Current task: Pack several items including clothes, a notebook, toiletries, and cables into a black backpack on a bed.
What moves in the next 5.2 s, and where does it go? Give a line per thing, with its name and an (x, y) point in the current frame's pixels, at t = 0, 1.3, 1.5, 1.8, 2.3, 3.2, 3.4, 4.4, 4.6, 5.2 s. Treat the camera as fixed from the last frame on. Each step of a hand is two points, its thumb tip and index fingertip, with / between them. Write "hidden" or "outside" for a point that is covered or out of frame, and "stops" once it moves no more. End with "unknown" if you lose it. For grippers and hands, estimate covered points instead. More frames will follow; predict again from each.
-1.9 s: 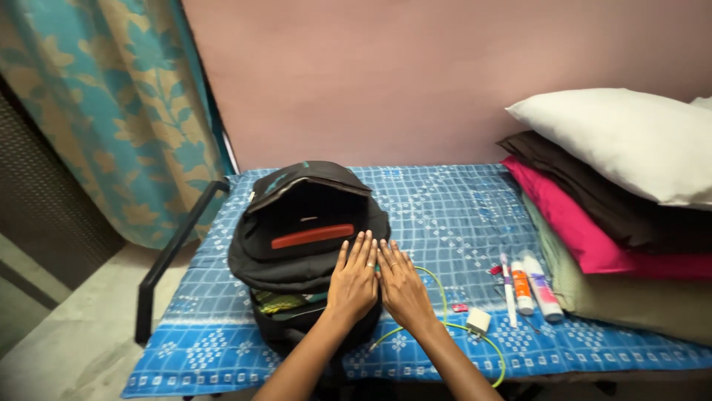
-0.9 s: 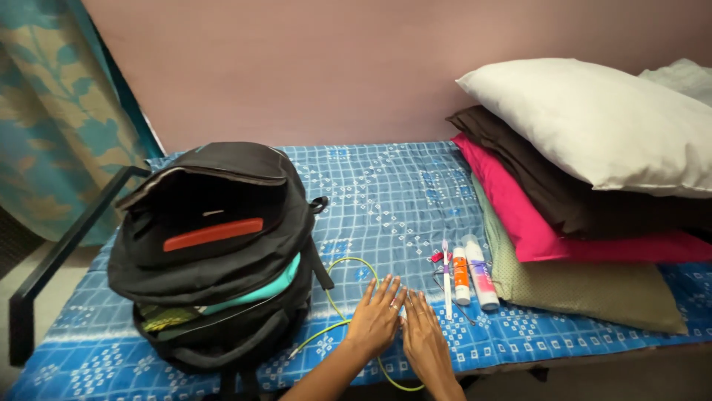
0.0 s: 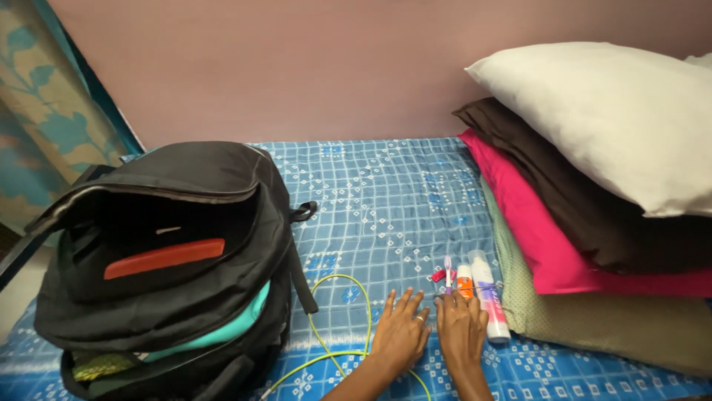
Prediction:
white and purple toothbrush: (448, 284) (398, 280) (398, 292) (402, 302) (384, 278) (348, 259) (337, 256) (216, 248) (202, 246) (198, 234)
thin metal tongue cleaner: (474, 360) (474, 360) (474, 360) (475, 362) (386, 290) (320, 293) (301, 288) (163, 336) (137, 329) (159, 269)
left hand: (429, 328)/(427, 307) (402, 287)/(411, 295) (399, 292)/(404, 296) (403, 302)/(404, 296) (381, 284)/(385, 274) (335, 270)/(353, 272) (324, 273)/(337, 262) (165, 276)/(178, 239) (166, 271)/(176, 239) (191, 220)/(195, 209)
right hand: (439, 303)/(444, 297) (405, 312)/(409, 291) (427, 311)/(427, 304) (437, 329)/(440, 313) (403, 293)/(401, 285) (352, 276)/(347, 270) (339, 272)/(336, 263) (211, 244)/(216, 254) (192, 248)/(213, 250) (207, 213)/(214, 200)

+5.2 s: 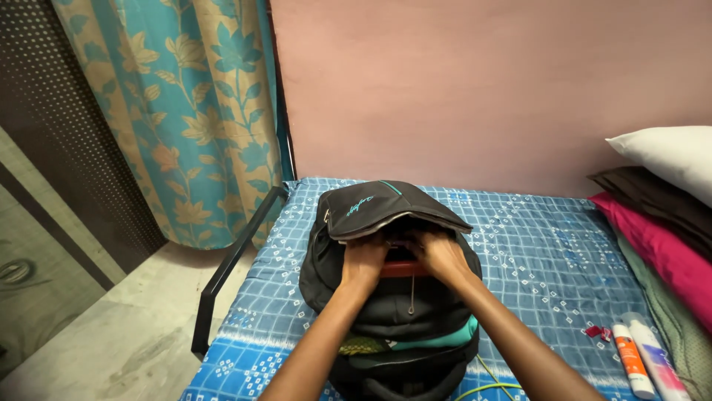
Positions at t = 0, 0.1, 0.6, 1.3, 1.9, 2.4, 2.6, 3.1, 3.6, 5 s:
white and purple toothbrush: (392, 261) (390, 259) (382, 251) (396, 253) (380, 253) (373, 259) stops
thin metal tongue cleaner: (412, 285) (414, 282) (438, 277) hidden hidden hidden hidden hidden hidden hidden
left hand: (382, 248)/(384, 239) (380, 243)/(382, 239) (383, 258)/(384, 240) (378, 271)/(398, 255) (379, 260)/(383, 251) (398, 254)/(420, 235) (405, 253)/(414, 220) (387, 272)/(400, 247) (418, 293)/(406, 262) (547, 359)/(543, 328)
right hand: (407, 245)/(407, 235) (407, 241)/(406, 232) (406, 244)/(392, 231) (419, 264)/(414, 253) (412, 265)/(404, 252) (408, 265)/(403, 248) (394, 270)/(388, 253) (395, 277)/(402, 248) (422, 299)/(437, 270) (552, 364)/(560, 336)

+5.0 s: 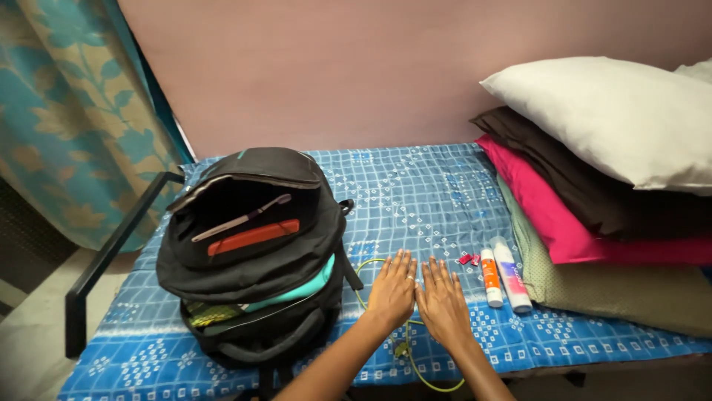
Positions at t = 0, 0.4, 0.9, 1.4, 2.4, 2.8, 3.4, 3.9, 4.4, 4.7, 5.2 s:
small pink candy packet: (424, 302) (424, 302) (427, 302) (429, 302) (426, 280) (426, 281) (429, 281) (425, 279) (418, 270) (419, 269) (421, 261)
small pink candy packet: (465, 258) (465, 258) (465, 258) (465, 258) (448, 258) (442, 271) (436, 281) (433, 282) (426, 271) stops
small pink candy packet: (475, 260) (475, 260) (475, 260) (475, 260) (475, 260) (475, 260) (475, 260) (459, 259) (444, 258) (435, 258) (429, 271)
left hand: (416, 285)/(414, 259) (418, 295)/(420, 274) (420, 306)/(421, 307) (423, 308)/(423, 304) (428, 283)/(427, 276) (429, 286)/(427, 278) (434, 288)/(430, 281) (432, 290)/(430, 279) (427, 274)/(423, 268) (428, 273)/(424, 268) (421, 263)/(419, 260)
right hand: (418, 288)/(426, 263) (436, 301)/(445, 283) (445, 299)/(447, 281) (441, 303)/(441, 285) (441, 278)/(444, 262) (444, 278)/(442, 270) (439, 282)/(441, 274) (446, 265)/(459, 256) (440, 264)/(441, 256) (437, 266)/(436, 257) (436, 266)/(434, 259)

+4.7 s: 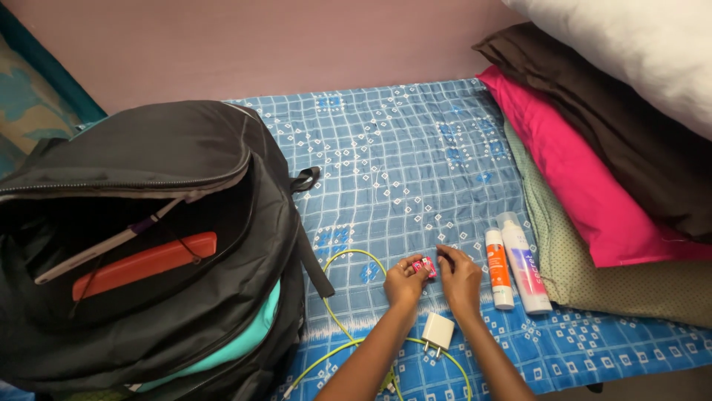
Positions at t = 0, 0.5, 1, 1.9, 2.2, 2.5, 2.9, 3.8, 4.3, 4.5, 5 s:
small pink candy packet: (417, 266) (421, 256) (387, 274) (335, 283) (304, 286) (265, 296) (178, 316) (79, 309) (120, 292) (134, 287) (164, 275)
small pink candy packet: (428, 267) (426, 264) (407, 292) (342, 308) (318, 327) (270, 345) (156, 375) (32, 344) (90, 318) (108, 310) (147, 292)
small pink candy packet: (442, 258) (432, 273) (413, 293) (358, 304) (329, 319) (289, 333) (184, 364) (58, 337) hidden hidden hidden
left hand: (428, 266)/(423, 257) (420, 254)/(417, 247) (408, 279)/(370, 255) (359, 291)/(334, 259) (314, 290)/(299, 263) (262, 301)/(259, 276) (149, 313)/(170, 287) (60, 314)/(78, 291) (98, 269)/(103, 258) (138, 265)/(146, 251) (160, 271)/(167, 258)
right hand: (441, 259)/(440, 246) (440, 258)/(436, 246) (411, 272)/(412, 255) (371, 276)/(364, 254) (347, 283)/(337, 256) (313, 292)/(302, 266) (208, 324)/(208, 279) (79, 334)/(85, 291) (41, 294)/(30, 273) (97, 269)/(102, 259) (161, 269)/(167, 252)

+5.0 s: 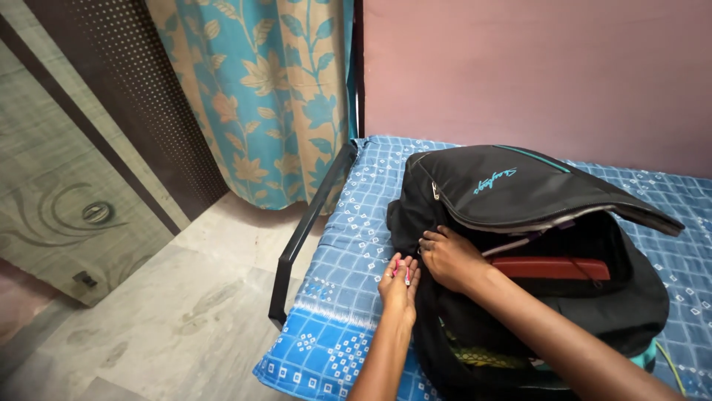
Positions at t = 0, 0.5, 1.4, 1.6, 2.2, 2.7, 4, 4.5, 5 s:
left hand: (401, 262)/(400, 253) (414, 268)/(418, 260) (408, 270)/(410, 261) (402, 271)/(409, 268) (399, 251)/(404, 239) (409, 238)/(408, 238) (422, 242)/(423, 232) (405, 269)/(407, 268) (376, 295)/(380, 282)
right hand: (429, 260)/(427, 248) (416, 262)/(425, 255) (403, 252)/(405, 247) (391, 250)/(398, 250) (384, 255)/(379, 255) (394, 241)/(393, 241) (389, 245)/(392, 244) (391, 245)/(396, 247) (393, 297)/(391, 280)

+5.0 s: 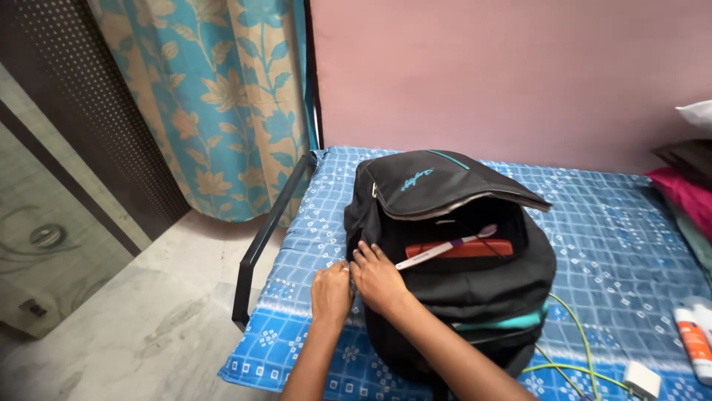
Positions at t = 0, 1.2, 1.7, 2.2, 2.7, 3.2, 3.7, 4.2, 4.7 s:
white charger plug: (642, 379) (642, 379) (642, 379) (628, 389) (615, 399) (610, 382) (624, 317) (562, 279) (515, 253)
left hand: (343, 277)/(347, 266) (484, 281)/(464, 240) (566, 317)/(563, 279) (586, 370)/(587, 337) outside/(592, 386) (603, 395)/(593, 374) (617, 322)/(608, 293) (554, 276)/(544, 269) (492, 197)/(478, 177)
right hand: (357, 277)/(356, 263) (487, 294)/(507, 259) (565, 332)/(574, 299) (590, 385)/(604, 355) outside/(629, 381) (612, 397)/(621, 362) (616, 333)/(636, 300) (551, 289)/(564, 247) (497, 258)/(511, 224)

